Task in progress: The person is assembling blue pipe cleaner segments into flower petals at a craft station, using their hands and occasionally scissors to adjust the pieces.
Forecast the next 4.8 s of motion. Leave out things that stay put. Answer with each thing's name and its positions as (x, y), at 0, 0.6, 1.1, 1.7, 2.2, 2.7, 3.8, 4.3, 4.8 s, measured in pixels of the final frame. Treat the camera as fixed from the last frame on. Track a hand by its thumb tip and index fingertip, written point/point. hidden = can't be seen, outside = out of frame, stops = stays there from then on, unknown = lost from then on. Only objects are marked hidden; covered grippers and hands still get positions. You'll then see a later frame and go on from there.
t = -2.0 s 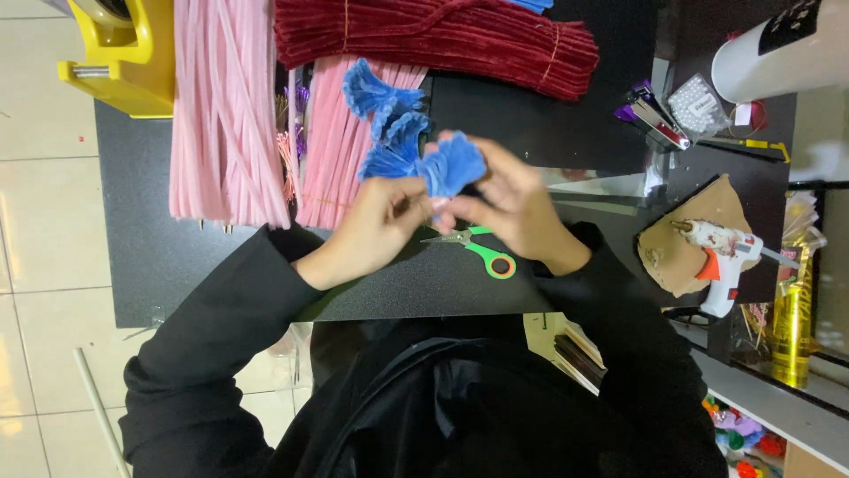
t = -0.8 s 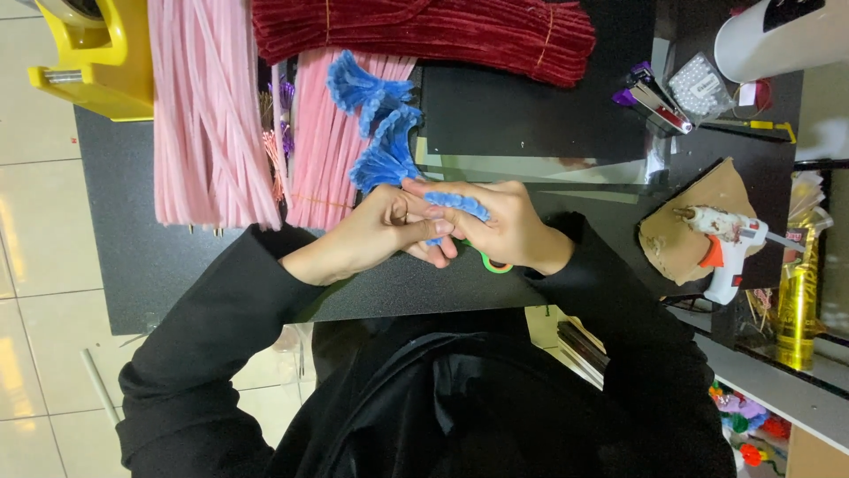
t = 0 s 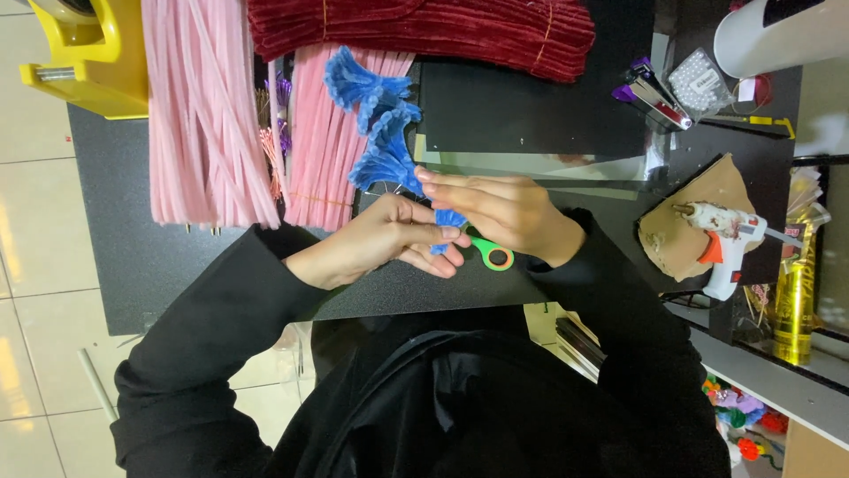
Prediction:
blue pipe cleaner petal: (450, 219) (478, 205) (475, 203) (474, 198) (476, 193) (481, 190) (448, 204) (461, 176) (459, 188)
left hand: (456, 237)/(468, 246) (460, 232)/(478, 234) (451, 229)/(472, 232) (448, 228)/(467, 232) (450, 226)/(467, 225) (450, 224)/(467, 222) (454, 216)/(462, 226) (449, 211)/(462, 209) (451, 207)/(466, 203)
right hand: (441, 202)/(420, 194) (456, 235)/(421, 176) (453, 237)/(431, 183) (439, 238)/(433, 200) (437, 226)/(467, 211) (465, 225)/(447, 173) (444, 190)/(415, 178) (459, 207)/(456, 151) (432, 191)/(409, 168)

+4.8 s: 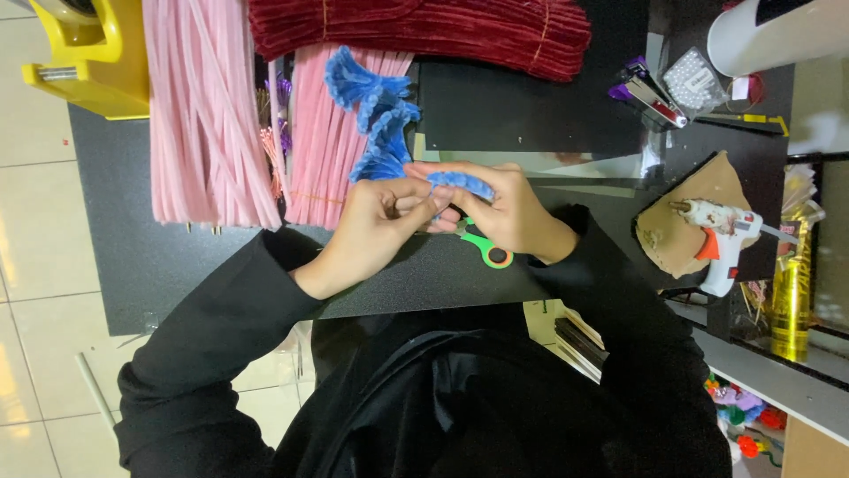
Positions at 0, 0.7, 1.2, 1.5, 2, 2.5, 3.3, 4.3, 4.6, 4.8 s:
left hand: (451, 203)/(466, 200) (441, 205)/(453, 209) (445, 208)/(458, 210) (442, 198)/(454, 178) (452, 196)/(465, 179) (450, 199)/(460, 191) (439, 208)/(452, 197) (443, 201)/(458, 197) (439, 200)/(454, 198) (442, 203)/(454, 205)
right hand: (432, 188)/(409, 165) (438, 181)/(415, 158) (449, 191)/(432, 169) (437, 229)/(455, 114) (433, 179)/(425, 148) (431, 182)/(420, 161) (436, 180)/(424, 161) (433, 187)/(417, 162) (433, 181)/(417, 157) (436, 178)/(419, 153)

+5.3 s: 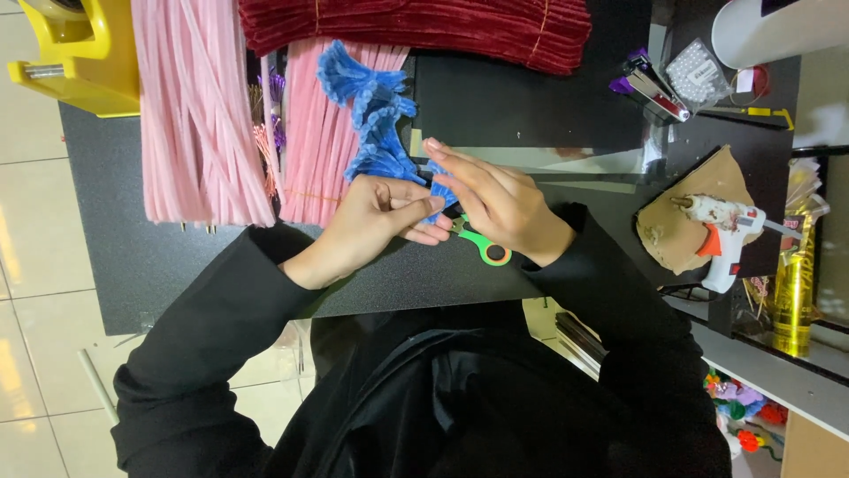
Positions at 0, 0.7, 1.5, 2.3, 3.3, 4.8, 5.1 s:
blue pipe cleaner petal: (442, 187) (456, 167) (459, 165) (435, 156) (439, 160) (427, 138) (458, 153)
left hand: (436, 204)/(451, 203) (436, 188)/(453, 181) (441, 192)/(451, 189) (426, 176)/(432, 171) (435, 190)/(435, 168) (432, 178)/(437, 163) (443, 196)/(450, 171)
right hand: (439, 175)/(427, 154) (436, 183)/(433, 130) (441, 173)/(444, 139) (447, 181)/(451, 111) (444, 179)/(453, 139) (435, 201)/(454, 167) (466, 160)/(465, 139)

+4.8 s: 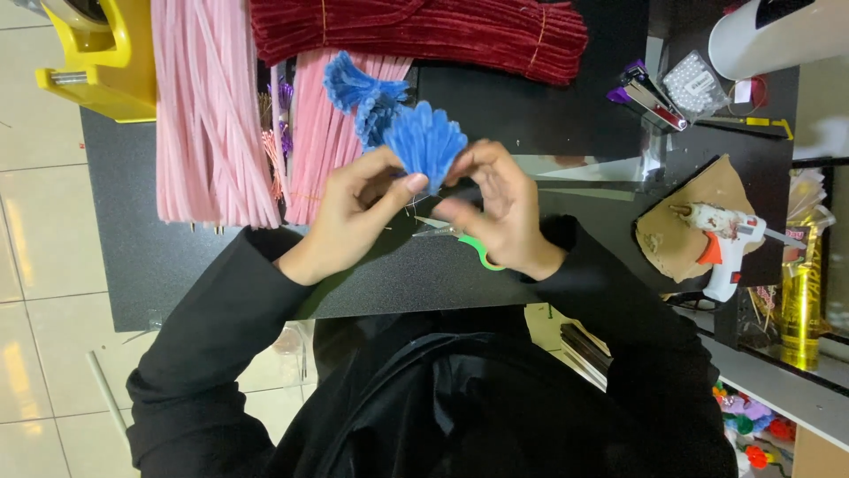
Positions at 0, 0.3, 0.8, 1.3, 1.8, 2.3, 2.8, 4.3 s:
blue pipe cleaner petal: (426, 143) (456, 159) (476, 177) (481, 193) (486, 213) (489, 202) (481, 188) (443, 147)
left hand: (429, 182)/(435, 167) (440, 199)/(447, 175) (437, 214)/(440, 193) (438, 215)/(445, 210) (442, 228)/(447, 224) (443, 225)/(448, 219) (437, 214)/(440, 204) (429, 182)/(431, 175)
right hand: (433, 205)/(452, 172) (463, 166)/(462, 146) (436, 220)/(441, 183) (431, 233)/(446, 208) (444, 254)/(451, 213) (458, 230)/(451, 213) (436, 237)/(434, 181) (433, 189)/(436, 175)

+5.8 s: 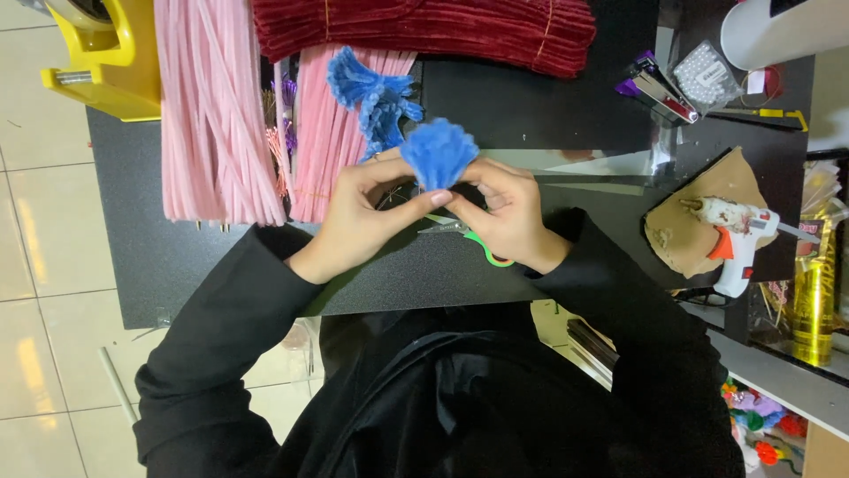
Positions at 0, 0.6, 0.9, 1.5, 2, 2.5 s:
blue pipe cleaner petal: (438, 153) (426, 157) (426, 150) (430, 162) (428, 171) (427, 174)
left hand: (451, 196)/(453, 179) (434, 189)/(438, 186) (398, 150)/(421, 117) (389, 167)/(393, 158) (387, 162)/(396, 165) (443, 233)/(418, 114)
right hand: (429, 191)/(431, 180) (430, 193)/(435, 195) (434, 188)/(427, 177) (472, 174)/(454, 166) (468, 175)/(451, 175) (475, 175)/(450, 172)

